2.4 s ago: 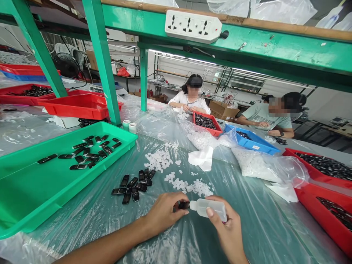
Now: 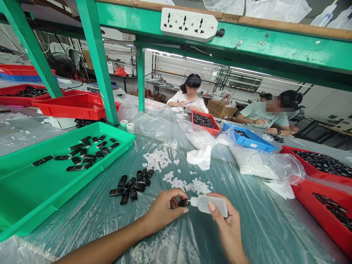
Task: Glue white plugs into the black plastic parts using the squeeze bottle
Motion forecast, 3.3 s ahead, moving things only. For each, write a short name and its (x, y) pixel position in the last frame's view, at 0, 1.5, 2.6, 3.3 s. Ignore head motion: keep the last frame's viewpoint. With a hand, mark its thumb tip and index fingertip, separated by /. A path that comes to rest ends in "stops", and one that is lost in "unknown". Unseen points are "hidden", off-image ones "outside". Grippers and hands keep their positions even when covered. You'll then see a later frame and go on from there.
left hand: (189, 209)/(189, 203) (188, 206)/(197, 197) (190, 208)/(192, 203) (189, 207)/(192, 203)
right hand: (209, 203)/(208, 199) (206, 207)/(206, 201) (216, 195)/(206, 195) (220, 193)/(212, 195)

